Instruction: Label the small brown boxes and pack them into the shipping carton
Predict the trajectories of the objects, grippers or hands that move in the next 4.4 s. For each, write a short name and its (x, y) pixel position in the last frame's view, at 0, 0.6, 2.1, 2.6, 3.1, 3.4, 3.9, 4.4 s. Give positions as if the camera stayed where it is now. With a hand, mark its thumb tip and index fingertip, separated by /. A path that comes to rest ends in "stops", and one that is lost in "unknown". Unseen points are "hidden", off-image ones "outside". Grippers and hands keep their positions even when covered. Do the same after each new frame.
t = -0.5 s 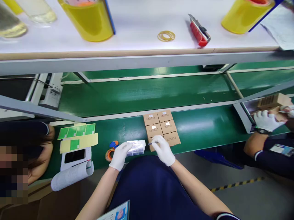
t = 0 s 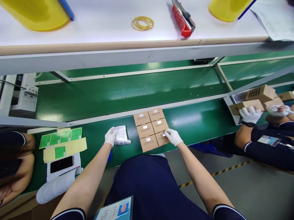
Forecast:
row of small brown boxes: (160, 126) (160, 126) (180, 130) (187, 135) (138, 204) outside outside (115, 205)
left hand: (119, 131)/(115, 127) (117, 132)/(112, 128) (170, 124)/(167, 121) unknown
right hand: (166, 133)/(166, 136) (165, 133)/(165, 135) (183, 139)/(182, 124) (187, 142)/(179, 128) (147, 206)/(128, 212) outside outside/(111, 219) (127, 203)/(117, 198)

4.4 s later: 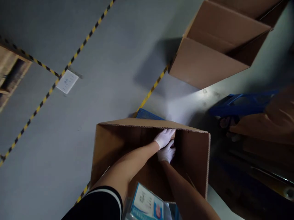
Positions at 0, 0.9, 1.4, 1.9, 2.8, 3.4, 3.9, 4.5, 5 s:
row of small brown boxes: (172, 137) (169, 140) (167, 141) hidden hidden hidden hidden hidden hidden
row of small brown boxes: outside outside outside outside outside outside outside outside (167, 172)

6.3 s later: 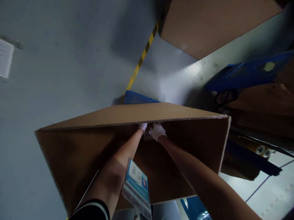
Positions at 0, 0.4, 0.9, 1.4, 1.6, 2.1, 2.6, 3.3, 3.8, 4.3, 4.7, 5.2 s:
left hand: (149, 115)/(147, 114) (147, 118)/(145, 119) unknown

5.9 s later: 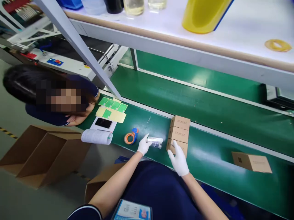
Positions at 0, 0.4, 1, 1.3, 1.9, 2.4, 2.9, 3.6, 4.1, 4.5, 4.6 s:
sheet of white labels: (155, 142) (156, 151) (159, 151) (160, 153) (163, 153) (172, 153) (162, 149) (158, 148) (164, 151) (161, 153) (160, 152)
left hand: (151, 142)/(148, 134) (155, 154)/(152, 140) (161, 152)/(162, 149) (158, 153)/(159, 150) (159, 155)/(161, 152) (169, 152)/(169, 153) (159, 148)/(160, 147) (157, 144)/(157, 143) (166, 150)/(165, 153) stops
right hand: (169, 150)/(173, 141) (163, 151)/(161, 146) (168, 151)/(166, 148) (164, 152)/(162, 149) (165, 153)/(166, 147) (176, 152)/(176, 147) (185, 126)/(185, 122) (180, 127)/(180, 124) (177, 149)/(175, 148) (173, 151)/(173, 142) (170, 148)/(172, 136)

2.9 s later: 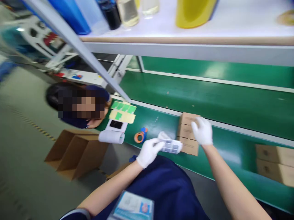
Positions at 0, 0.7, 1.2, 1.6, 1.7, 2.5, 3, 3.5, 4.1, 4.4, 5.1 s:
sheet of white labels: (170, 145) (168, 143) (175, 148) (170, 149) (169, 147) (168, 135) (167, 132) (166, 132) (166, 135) (166, 135) (175, 142)
left hand: (165, 143)/(167, 143) (163, 140)/(165, 140) (172, 145)/(172, 148) (171, 145)/(172, 148) (170, 145)/(172, 148) (167, 132)/(168, 132) (166, 130)/(167, 130) (165, 130)/(166, 130) (165, 133)/(166, 132) (164, 133)/(166, 133) (169, 140)/(169, 132)
right hand: (194, 122)/(194, 118) (189, 123)/(189, 120) (183, 144)/(181, 143) (178, 146)/(176, 136) (175, 143)/(175, 131) (199, 121)/(199, 116) (195, 121)/(194, 116) (199, 123)/(204, 120) (194, 135)/(192, 137) (194, 135)/(192, 137) (180, 146)/(181, 136)

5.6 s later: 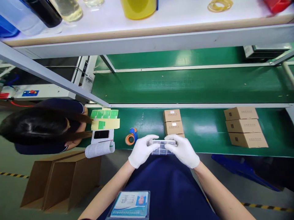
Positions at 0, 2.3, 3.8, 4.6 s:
sheet of white labels: (162, 147) hidden (148, 137) (147, 143)
row of small brown boxes: (245, 126) (203, 129) (190, 127) (190, 127)
right hand: (166, 145)/(165, 141) (205, 108)/(203, 112) (188, 124)/(192, 118) (159, 136)/(156, 134)

